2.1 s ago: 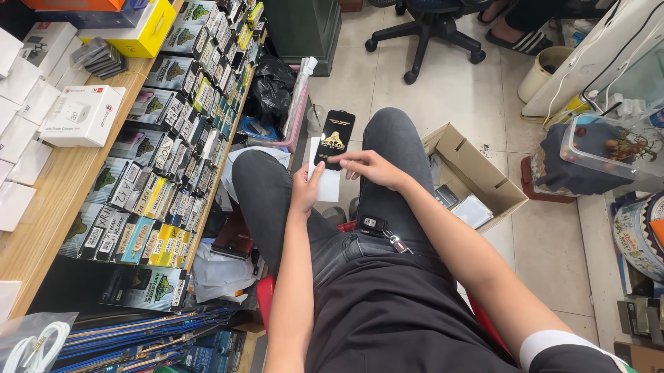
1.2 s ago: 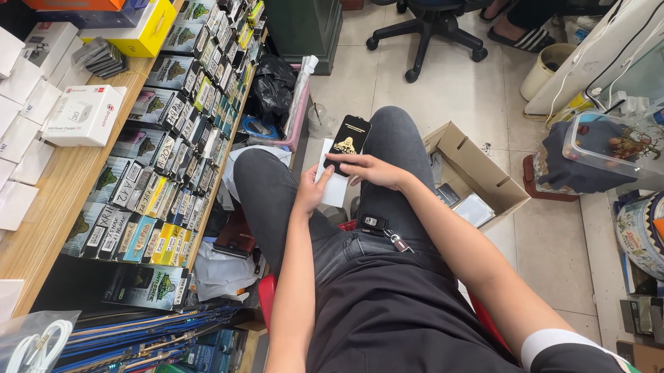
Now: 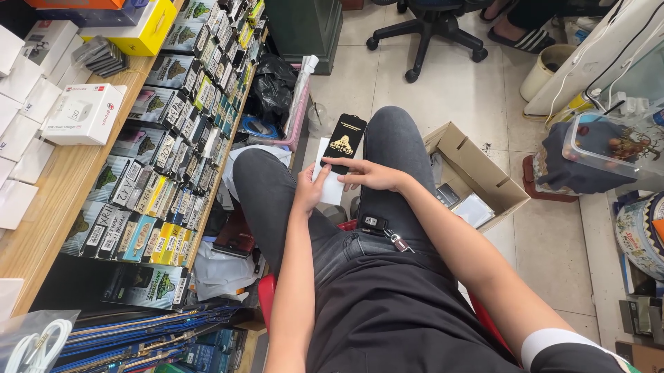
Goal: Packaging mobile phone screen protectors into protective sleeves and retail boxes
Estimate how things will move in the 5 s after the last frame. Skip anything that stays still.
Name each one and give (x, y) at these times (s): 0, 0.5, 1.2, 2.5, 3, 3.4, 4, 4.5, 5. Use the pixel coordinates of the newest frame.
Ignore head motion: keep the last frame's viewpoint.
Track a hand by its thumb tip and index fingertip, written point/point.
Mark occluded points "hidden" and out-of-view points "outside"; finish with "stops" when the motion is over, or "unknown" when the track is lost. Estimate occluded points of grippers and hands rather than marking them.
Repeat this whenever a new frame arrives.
right hand: (336, 179)/(322, 159) (354, 142)/(354, 118) (346, 153)/(337, 144) (339, 179)/(325, 159) (356, 140)/(359, 115) (342, 158)/(332, 145) (337, 180)/(323, 161) (354, 141)/(362, 113) (337, 181)/(322, 166)

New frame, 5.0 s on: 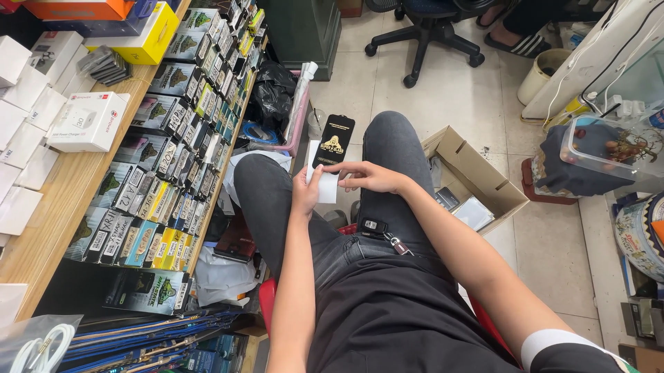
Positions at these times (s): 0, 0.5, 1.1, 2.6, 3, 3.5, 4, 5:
black screen protector with gold logo: (334, 143) (343, 149) (342, 150) (350, 153) (351, 157) (347, 151) (347, 150) (365, 127)
white protective sleeve: (325, 176) (330, 180) (329, 179) (333, 182) (335, 184) (333, 181) (334, 182) (337, 187)
left hand: (322, 165)/(327, 170) (332, 166)/(334, 173) (331, 166)/(334, 171) (335, 172)/(337, 175) stops
right hand: (336, 184)/(322, 170) (355, 144)/(358, 121) (351, 152)/(356, 123) (338, 185)/(324, 165) (354, 147)/(354, 125) (341, 176)/(327, 165) (358, 144)/(372, 120) (366, 134)/(366, 129)

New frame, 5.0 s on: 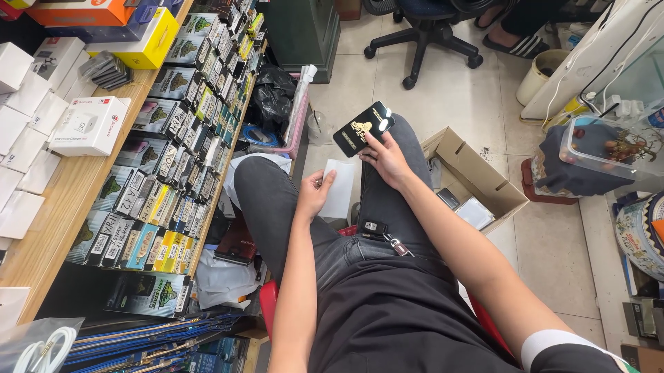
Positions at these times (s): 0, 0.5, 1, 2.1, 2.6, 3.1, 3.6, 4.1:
black screen protector with gold logo: (363, 128) (350, 140) (344, 155) hidden hidden hidden hidden hidden
white protective sleeve: (336, 189) (334, 191) (335, 193) (355, 156) (474, 192) (466, 224) hidden hidden
left hand: (335, 171)/(338, 176) (330, 167)/(336, 175) (335, 168)/(339, 175) (318, 168)/(332, 167) (323, 170)/(334, 170) (324, 174)/(335, 173) (327, 170)/(339, 170) (329, 168)/(341, 168)
right hand: (365, 135)/(365, 130) (354, 148)/(353, 140) (348, 164)/(345, 161) (372, 141)/(373, 128) (496, 187)/(495, 179) (474, 218)/(483, 209) (468, 223)/(493, 203) (464, 221)/(490, 207)

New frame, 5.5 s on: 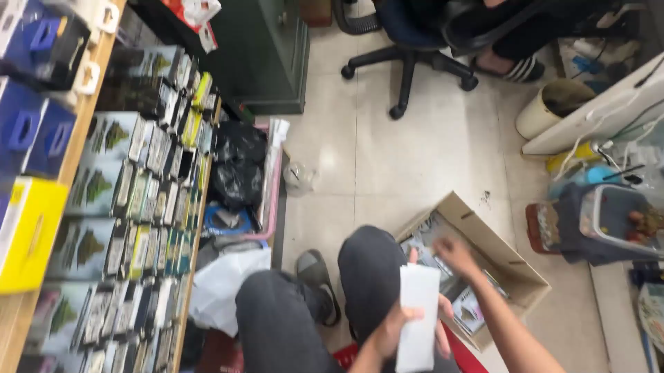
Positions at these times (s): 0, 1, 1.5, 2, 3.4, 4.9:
stack of white sleeved screen protectors: (418, 317) (408, 254) (220, 264) (102, 310) hidden hidden
anti-static glass retail box: hidden (432, 245) (467, 210) (286, 238) (288, 238) (319, 226)
left hand: (427, 311)/(406, 252) (417, 292)/(427, 272) (267, 242)/(272, 216) (185, 271)/(199, 237) (257, 242)/(258, 215) (283, 250)/(267, 229)
right hand: (434, 242)/(434, 247) (433, 264)/(446, 252) (471, 234)/(464, 198) (293, 278)/(289, 213) (299, 270)/(296, 208) (357, 235)/(367, 197)

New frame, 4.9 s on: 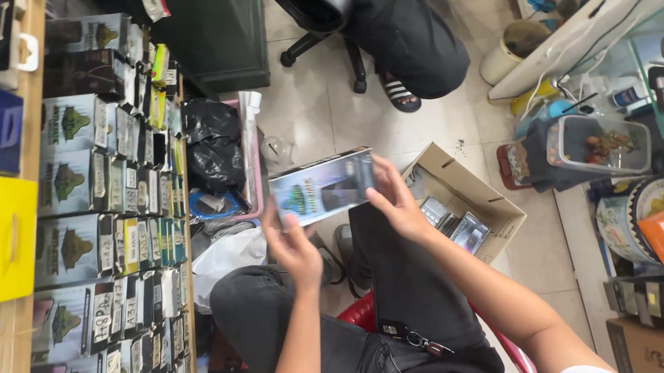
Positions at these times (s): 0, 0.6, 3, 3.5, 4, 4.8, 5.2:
anti-static glass retail box: (323, 189) (482, 187) hidden hidden hidden hidden hidden
anti-static glass retail box: hidden hidden outside outside (263, 300) (292, 199) (203, 234)
left hand: (290, 219)/(269, 201) (355, 216)/(356, 191) unknown
right hand: (362, 190)/(365, 152) (504, 173)/(505, 162) outside outside (322, 299)/(327, 281) (286, 185)/(275, 205) (317, 149)/(311, 153)

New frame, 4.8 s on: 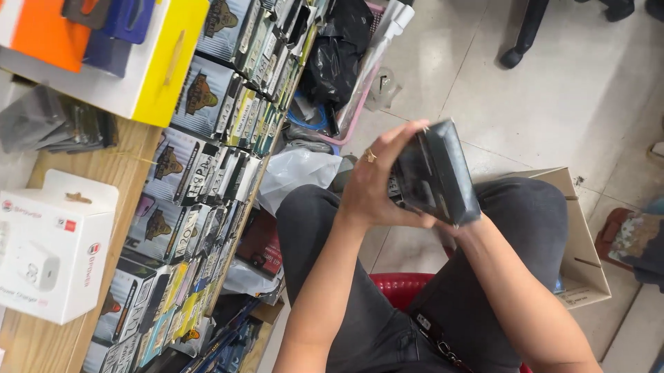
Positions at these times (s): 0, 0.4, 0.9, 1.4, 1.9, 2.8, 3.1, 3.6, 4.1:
anti-static glass retail box: (436, 174) (332, 163) (440, 194) (440, 182) (636, 162) (548, 213) (549, 205) hidden hidden
stack of white sleeved screen protectors: hidden (448, 147) (495, 134) (455, 129) (406, 107) (423, 117) (423, 122) (434, 119) (433, 144)
left hand: (443, 223)/(409, 121) (358, 181)/(351, 125) (420, 158)/(415, 122) (427, 143)/(430, 153) (376, 132)/(382, 117) (399, 128)/(403, 133) (396, 132)/(401, 136) (413, 163)/(416, 138) (393, 148)/(399, 129)
right hand: (428, 151)/(398, 164) (485, 129)/(468, 127) (547, 120)/(524, 117) (455, 165)/(489, 109) (655, 183)/(659, 173) (572, 216)/(561, 222) (577, 192)/(580, 192) (464, 75)/(444, 87) (445, 105)/(444, 106)

